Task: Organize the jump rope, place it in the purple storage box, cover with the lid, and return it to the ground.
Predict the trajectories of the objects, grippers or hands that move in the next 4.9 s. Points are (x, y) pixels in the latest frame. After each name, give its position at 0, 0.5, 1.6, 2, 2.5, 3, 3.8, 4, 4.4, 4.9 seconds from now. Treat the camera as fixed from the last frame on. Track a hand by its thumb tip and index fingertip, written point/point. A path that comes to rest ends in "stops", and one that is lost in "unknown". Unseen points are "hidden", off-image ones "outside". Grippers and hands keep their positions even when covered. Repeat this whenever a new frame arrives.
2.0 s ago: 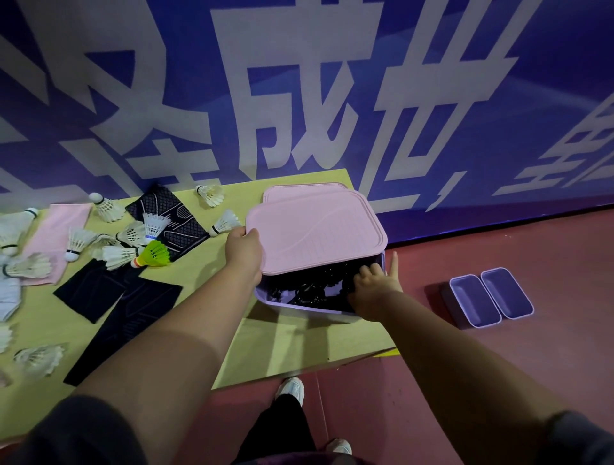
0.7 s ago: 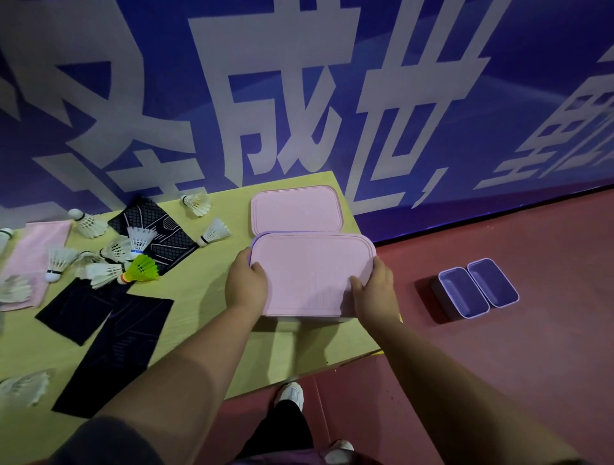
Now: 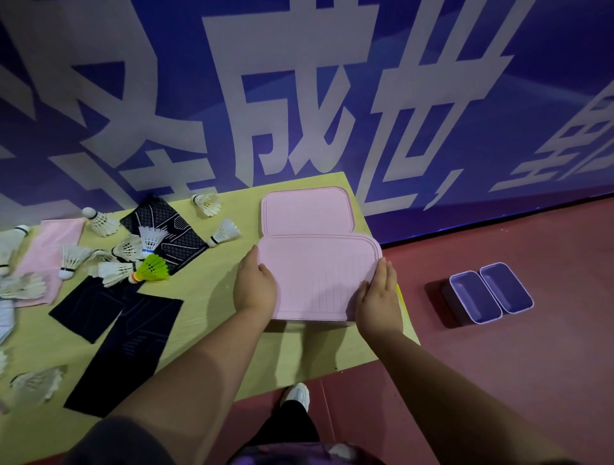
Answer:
pink box lid: (319, 277) (331, 271) outside outside (587, 223) (544, 248) (436, 312) (431, 317) (423, 321) (425, 319)
purple storage box: (317, 309) (326, 301) (612, 355) outside (591, 238) (552, 256) (443, 315) (436, 319) (430, 322) (426, 323)
left hand: (256, 264)/(251, 245) (275, 250)/(265, 263) (556, 284)/(548, 291) (564, 244)/(560, 251) (543, 214)/(546, 219) (527, 283)/(555, 291) (438, 340)/(441, 339) (445, 346)/(439, 343) (437, 348)/(433, 350) (456, 316)/(455, 316)
right hand: (367, 280)/(384, 258) (391, 279)/(393, 285) outside outside outside (541, 216)/(541, 216) (432, 284)/(430, 285) (428, 291)/(423, 291) (419, 295)/(414, 294) (453, 288)/(447, 283)

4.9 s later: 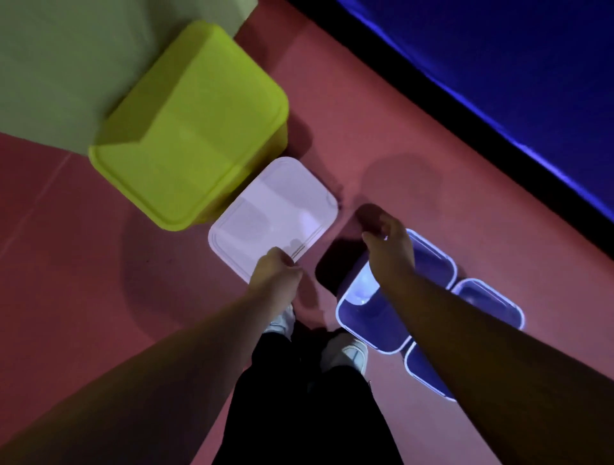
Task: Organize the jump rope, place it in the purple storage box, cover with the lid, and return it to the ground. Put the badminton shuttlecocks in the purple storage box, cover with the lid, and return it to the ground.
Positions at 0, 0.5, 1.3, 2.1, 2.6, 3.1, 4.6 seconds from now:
purple storage box: (389, 297) (397, 289) (534, 320) hidden hidden hidden hidden
left hand: (296, 266)/(292, 264) (366, 278)/(359, 265) (403, 304)/(391, 275) unknown
right hand: (365, 232)/(374, 219) (426, 312)/(422, 296) (597, 375)/(589, 302) unknown

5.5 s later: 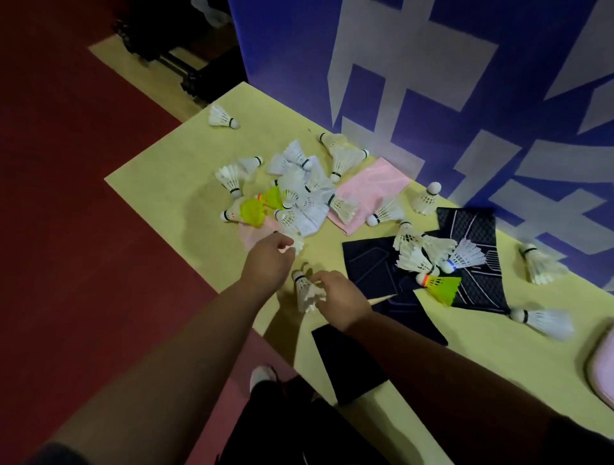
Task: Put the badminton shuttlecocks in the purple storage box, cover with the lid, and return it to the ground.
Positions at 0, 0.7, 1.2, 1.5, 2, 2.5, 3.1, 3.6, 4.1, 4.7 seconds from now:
white feather shuttlecock: (307, 290) (367, 220) (375, 221) (374, 221) (342, 210) (330, 212) (402, 243) outside outside outside
white feather shuttlecock: (291, 241) (279, 210) (280, 214) (286, 215) (290, 221) (295, 226) (343, 229) outside outside outside
white feather shuttlecock: (342, 207) (342, 207) (342, 207) (342, 207) (330, 191) (326, 192) (393, 226) outside outside hidden
left hand: (292, 249)/(291, 243) (278, 256)/(289, 221) (268, 206)/(270, 194) (280, 224)/(278, 209) (284, 218)/(290, 211) (283, 221)/(292, 210) (334, 221)/(358, 208) outside outside (486, 335)/(493, 320)
right hand: (316, 299)/(311, 279) (364, 222)/(369, 224) (371, 230)/(375, 234) (378, 224)/(380, 224) (350, 202)/(349, 196) (335, 199)/(332, 194) (419, 232)/(417, 236) outside outside (536, 366)/(541, 350)

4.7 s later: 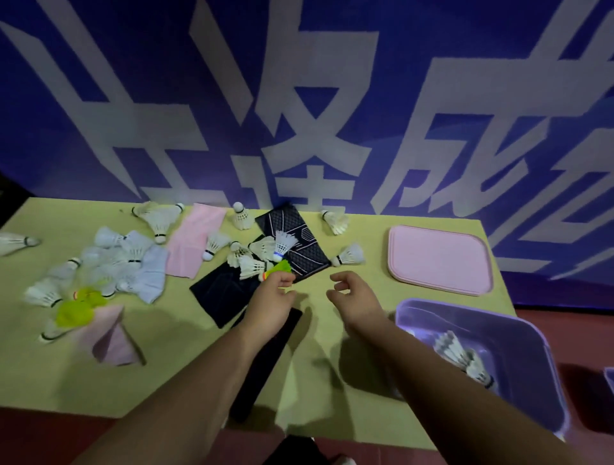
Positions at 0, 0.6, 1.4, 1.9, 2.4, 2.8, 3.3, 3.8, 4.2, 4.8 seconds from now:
yellow shuttlecock with orange band: (277, 269) (275, 268) (297, 274) (322, 285) (504, 370) hidden hidden hidden hidden hidden
white shuttlecock with blue band: (283, 244) (283, 244) (288, 245) (312, 253) (503, 331) (488, 356) hidden hidden hidden hidden
white feather shuttlecock: (251, 268) (255, 266) (257, 284) (265, 287) (443, 358) (458, 397) hidden hidden hidden hidden
white feather shuttlecock: (263, 248) (263, 248) (258, 254) (271, 250) (455, 311) (455, 355) hidden hidden hidden hidden
white feather shuttlecock: (238, 253) (238, 253) (234, 248) (252, 242) (431, 314) hidden hidden hidden hidden hidden
cream feather shuttlecock: (335, 221) (335, 221) (335, 221) (335, 221) (335, 221) (335, 221) (335, 221) (335, 222) (317, 218) (244, 253)
white shuttlecock: (349, 255) (349, 255) (349, 255) (349, 255) (349, 255) (349, 255) (349, 255) (348, 254) (343, 234) (293, 257)
left hand: (294, 291)/(296, 278) (247, 265)/(247, 248) (250, 268)/(242, 259) (261, 263)/(262, 245) (441, 312)/(443, 299) (474, 378)/(449, 330) (352, 271)/(357, 268) (339, 234)/(342, 225) (311, 212)/(308, 210) (240, 249)/(237, 244)
right hand: (327, 291)/(329, 279) (283, 268)/(282, 250) (288, 246)/(293, 251) (314, 252)/(318, 258) (526, 338)/(527, 356) (502, 374)/(502, 346) (389, 280)/(383, 275) (354, 258)/(357, 257) (350, 234)/(351, 243) (283, 220)/(304, 241)

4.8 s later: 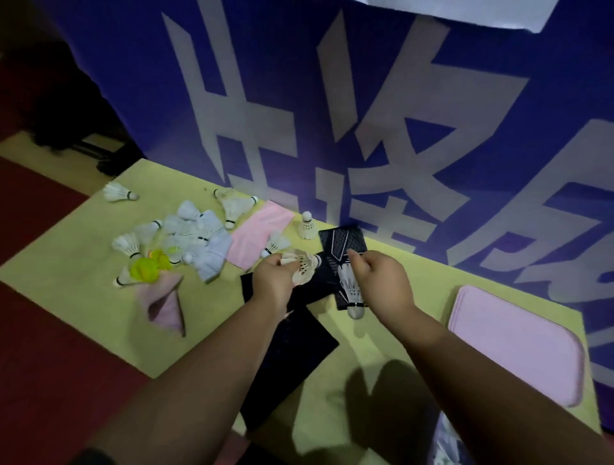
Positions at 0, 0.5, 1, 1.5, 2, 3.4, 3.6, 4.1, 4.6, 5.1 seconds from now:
cream feather shuttlecock: (301, 266) (282, 246) (289, 240) (323, 235) outside hidden hidden hidden hidden hidden
white shuttlecock: (351, 290) (305, 237) (308, 242) (348, 255) outside hidden hidden hidden hidden hidden
white feather shuttlecock: (274, 245) (277, 244) (279, 242) (320, 237) (550, 449) hidden hidden hidden hidden hidden
white feather shuttlecock: (307, 226) (307, 226) (302, 225) (359, 231) outside hidden hidden hidden hidden hidden
white feather shuttlecock: (128, 245) (128, 245) (128, 245) (128, 245) (128, 245) (128, 245) (128, 245) (132, 238) (137, 231) (141, 224)
white shuttlecock: (148, 231) (148, 231) (148, 231) (148, 231) (148, 231) (148, 231) (148, 231) (148, 231) (153, 220) (157, 210)
left hand: (300, 263)/(299, 257) (273, 234)/(273, 223) (281, 233)/(283, 232) (311, 226)/(313, 222) (530, 462)/(528, 456) (99, 310)/(99, 303) (80, 291)/(82, 284) (81, 239)/(89, 229) (110, 202)/(119, 193) (122, 197)/(128, 194)
right hand: (352, 249)/(368, 277) (314, 208)/(316, 210) (309, 217)/(312, 219) (359, 239)/(371, 233) outside (147, 307)/(143, 310) (119, 286)/(116, 289) (114, 239)/(112, 237) (115, 251)/(137, 222) (130, 225)/(144, 215)

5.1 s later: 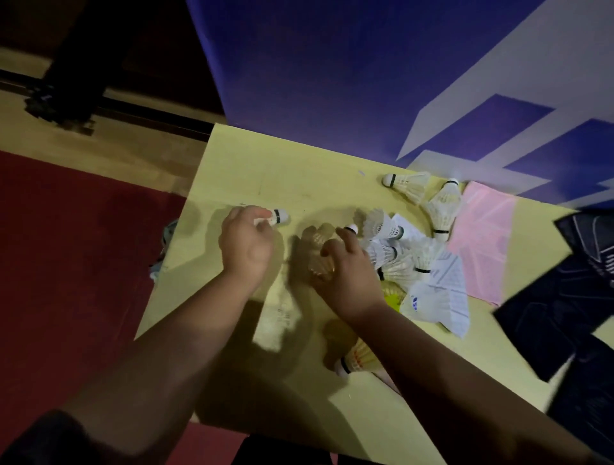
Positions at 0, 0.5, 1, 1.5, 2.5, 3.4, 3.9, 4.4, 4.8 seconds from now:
white feather shuttlecock: (269, 218) (352, 301) (367, 295) (384, 281) outside hidden hidden hidden hidden
white feather shuttlecock: (321, 266) (396, 272) (429, 304) (481, 329) outside outside hidden hidden hidden
white shuttlecock: (338, 237) (398, 249) (437, 293) (493, 320) outside hidden hidden hidden hidden
nested white and yellow shuttlecocks: (357, 359) (380, 347) (376, 334) (389, 312) outside outside outside outside hidden
yellow shuttlecock with orange band: (391, 296) (391, 296) (387, 316) (412, 294) (475, 294) stops
left hand: (263, 223)/(270, 215) (398, 377)/(360, 324) (380, 360)/(368, 326) (409, 341)/(391, 311) outside outside outside outside outside
right hand: (313, 275)/(323, 252) (381, 279)/(399, 262) (412, 304)/(429, 291) (507, 307)/(511, 311) outside outside outside outside outside

